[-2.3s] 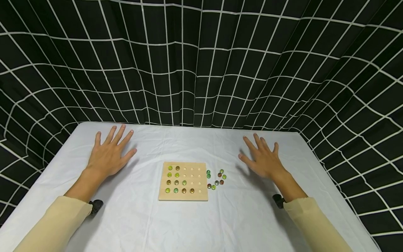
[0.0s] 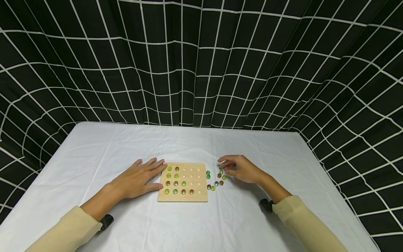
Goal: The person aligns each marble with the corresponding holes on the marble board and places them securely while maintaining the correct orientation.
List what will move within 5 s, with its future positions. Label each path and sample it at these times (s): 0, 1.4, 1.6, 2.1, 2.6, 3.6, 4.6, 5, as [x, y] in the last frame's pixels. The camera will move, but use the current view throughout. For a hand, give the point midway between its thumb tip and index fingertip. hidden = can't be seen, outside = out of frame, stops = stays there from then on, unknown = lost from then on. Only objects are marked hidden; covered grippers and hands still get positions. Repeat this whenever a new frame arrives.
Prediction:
pale green glass marble: [221, 172] [217, 168] [215, 170] [204, 180] [199, 188] [200, 192] stops
right hand: [225, 167] [220, 168] [218, 169] [208, 178] [202, 189] [216, 173] [226, 176] [226, 176]

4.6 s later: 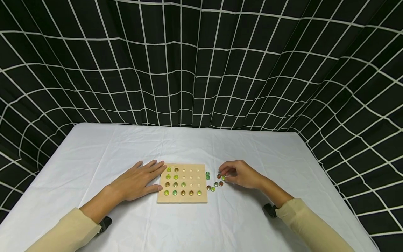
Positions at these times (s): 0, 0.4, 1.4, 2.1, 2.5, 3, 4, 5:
yellow-green glass marble: [224, 178] [223, 178] [207, 180] [199, 184] stops
reddish-brown glass marble: [219, 176] [219, 176] hidden hidden hidden hidden [219, 177] [209, 172]
right hand: [226, 177] [225, 177] [210, 178] [201, 183] [204, 179] [216, 173] [221, 175] [212, 171]

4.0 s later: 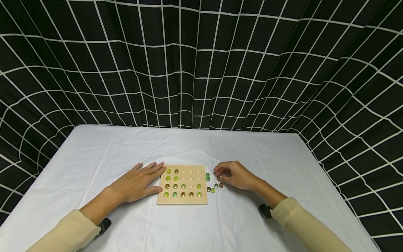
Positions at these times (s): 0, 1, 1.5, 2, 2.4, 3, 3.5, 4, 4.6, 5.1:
reddish-brown glass marble: [219, 178] [209, 173] [201, 176] [200, 177] stops
reddish-brown glass marble: [221, 185] [221, 185] [221, 185] [221, 185] [221, 185] [221, 185] [221, 185] [220, 185] [216, 178] [208, 172]
right hand: [221, 177] [212, 172] [204, 175] [202, 177] [202, 175] [215, 176] [221, 182] [222, 184] [219, 178] [211, 172]

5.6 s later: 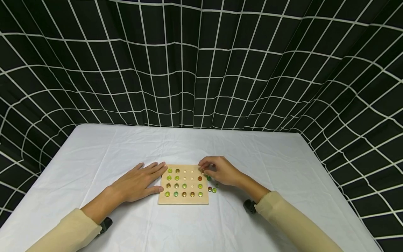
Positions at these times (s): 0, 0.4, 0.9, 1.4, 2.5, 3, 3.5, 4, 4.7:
clear grey glass marble: [217, 185] [217, 185] [217, 185] [217, 185] [217, 186] [217, 184] [210, 178] [200, 178] [193, 185]
right hand: [205, 170] [202, 169] [202, 170] [208, 168] [220, 185] [219, 184] [213, 178] [202, 177] [195, 183]

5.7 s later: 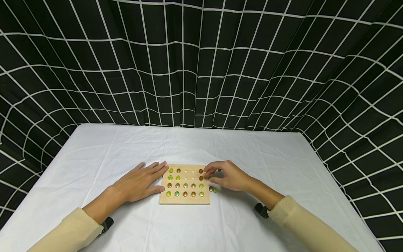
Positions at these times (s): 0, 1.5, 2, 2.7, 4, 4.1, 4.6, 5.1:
lime green glass marble: [215, 190] hidden [215, 186] [204, 176] [194, 178] stops

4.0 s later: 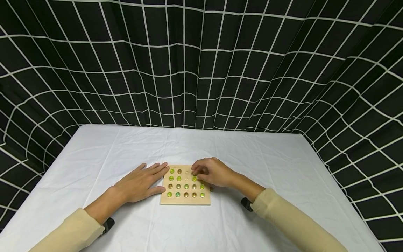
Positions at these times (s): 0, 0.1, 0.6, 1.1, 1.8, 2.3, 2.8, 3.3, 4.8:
amber glass marble: [212, 190] [212, 190] [212, 190] [212, 190] [212, 190] [212, 187] [211, 182] [206, 175] [194, 172]
right hand: [198, 175] [200, 173] [210, 176] [215, 186] [214, 189] [214, 186] [213, 180] [209, 173] [201, 166]

